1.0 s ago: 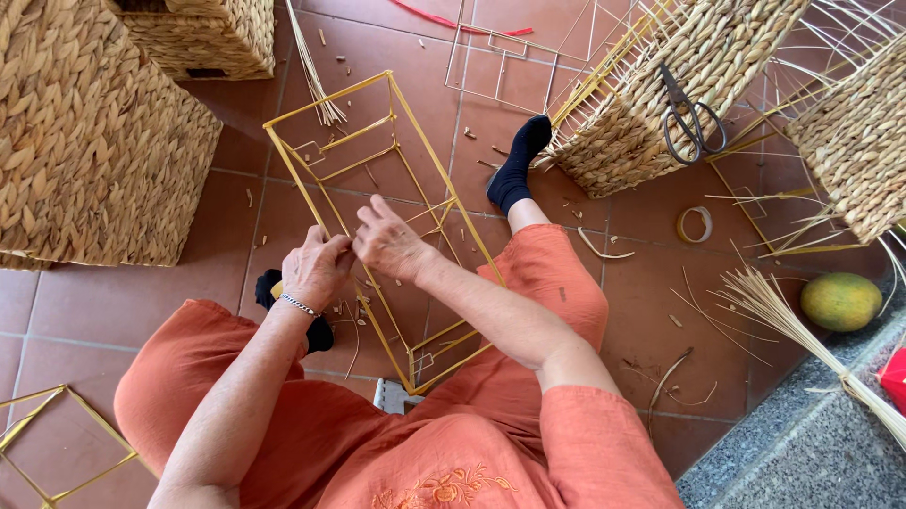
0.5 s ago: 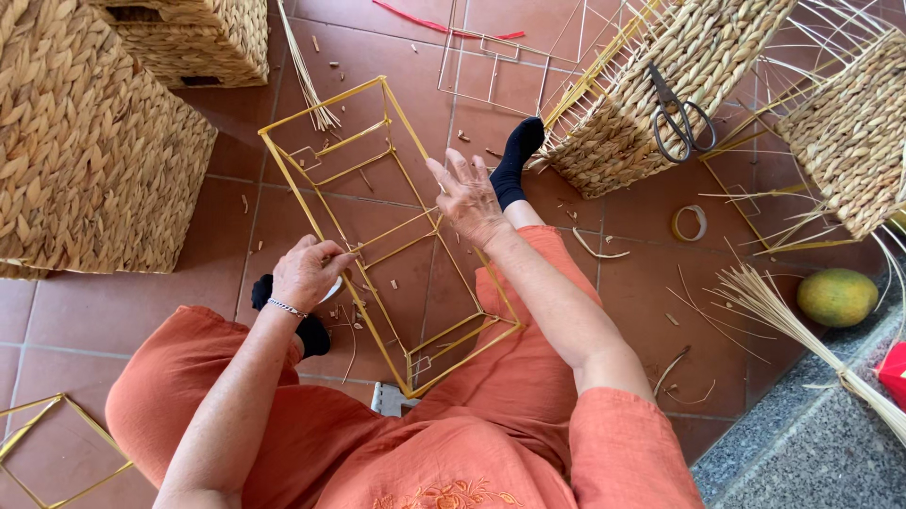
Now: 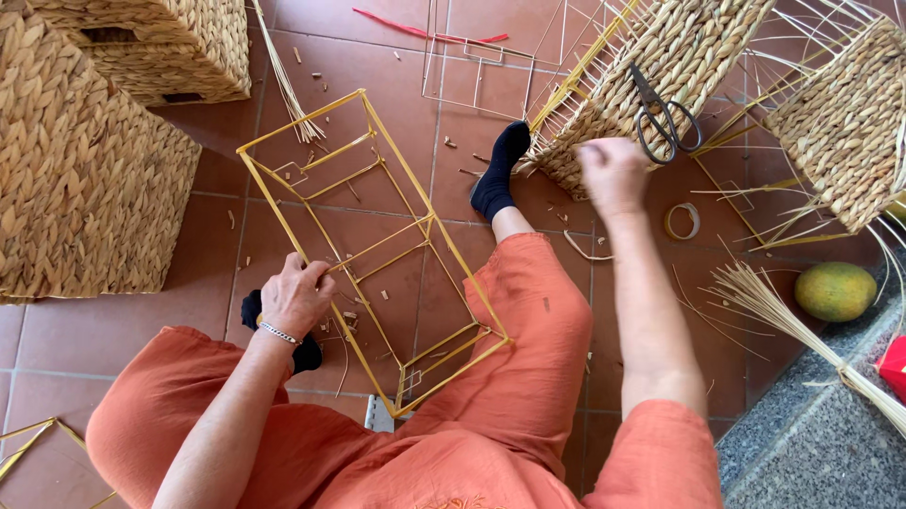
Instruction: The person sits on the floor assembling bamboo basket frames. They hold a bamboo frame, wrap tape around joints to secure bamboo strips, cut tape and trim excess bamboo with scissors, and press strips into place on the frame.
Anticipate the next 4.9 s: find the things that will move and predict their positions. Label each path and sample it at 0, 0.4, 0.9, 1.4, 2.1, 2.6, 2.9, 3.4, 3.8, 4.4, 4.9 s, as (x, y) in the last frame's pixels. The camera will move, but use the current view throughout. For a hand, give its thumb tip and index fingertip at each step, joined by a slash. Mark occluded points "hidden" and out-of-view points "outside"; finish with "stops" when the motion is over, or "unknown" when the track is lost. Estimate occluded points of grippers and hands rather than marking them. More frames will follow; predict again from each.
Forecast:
yellow rectangular basket frame: (374, 252) (384, 245) (383, 245) (368, 234) (339, 237) (340, 233) (338, 234) (322, 238) (284, 242) (352, 279) (352, 279)
black metal scissors: (658, 117) (657, 114) (644, 117) (457, 235) (339, 309) (330, 302) (322, 304) (316, 283) (374, 262) (554, 269) (642, 294)
roll of yellow-brown tape: (316, 301) (323, 303) (323, 292) (322, 281) (331, 283) (337, 284) (332, 287) (324, 292) (316, 296) (373, 354) (351, 432)
left hand: (330, 277)/(327, 271) (334, 278)/(333, 277) (335, 275)/(330, 274) (327, 267)/(300, 241) (333, 254)/(328, 252) (334, 254)/(331, 253) (336, 253)/(333, 253) (323, 235)/(323, 231) (324, 265)/(327, 259) (402, 323)/(401, 321) (367, 409)/(364, 408)
right hand: (584, 143)/(584, 146) (665, 139)/(670, 121) (641, 138)/(667, 106) (518, 236)/(464, 221) (377, 272)/(370, 296) (364, 262)/(371, 285) (359, 266)/(368, 286) (351, 239)/(372, 261) (410, 218)/(405, 219) (551, 233)/(559, 213) (636, 277)/(674, 238)

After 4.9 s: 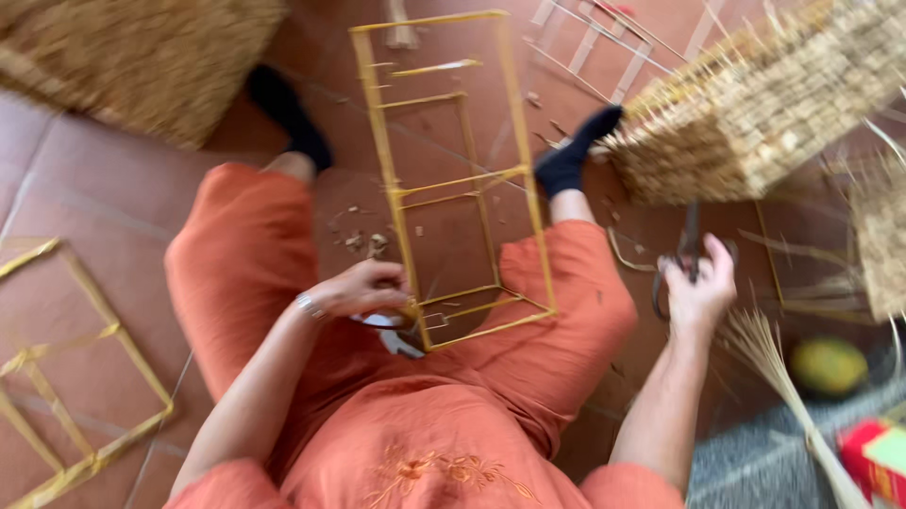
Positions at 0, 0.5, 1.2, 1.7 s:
yellow rectangular basket frame: (450, 184) (450, 184) (462, 179) (468, 56)
black metal scissors: (687, 266) (794, 123) (754, 138) (754, 138)
roll of yellow-brown tape: (385, 315) (369, 317) (379, 311) (289, 363)
left hand: (403, 300)/(399, 299) (376, 302)/(372, 306) (383, 293)/(384, 297) (268, 339)/(274, 336)
right hand: (664, 261)/(709, 237) (790, 144)/(804, 104) (553, 274)/(546, 280) (713, 186)/(697, 202)

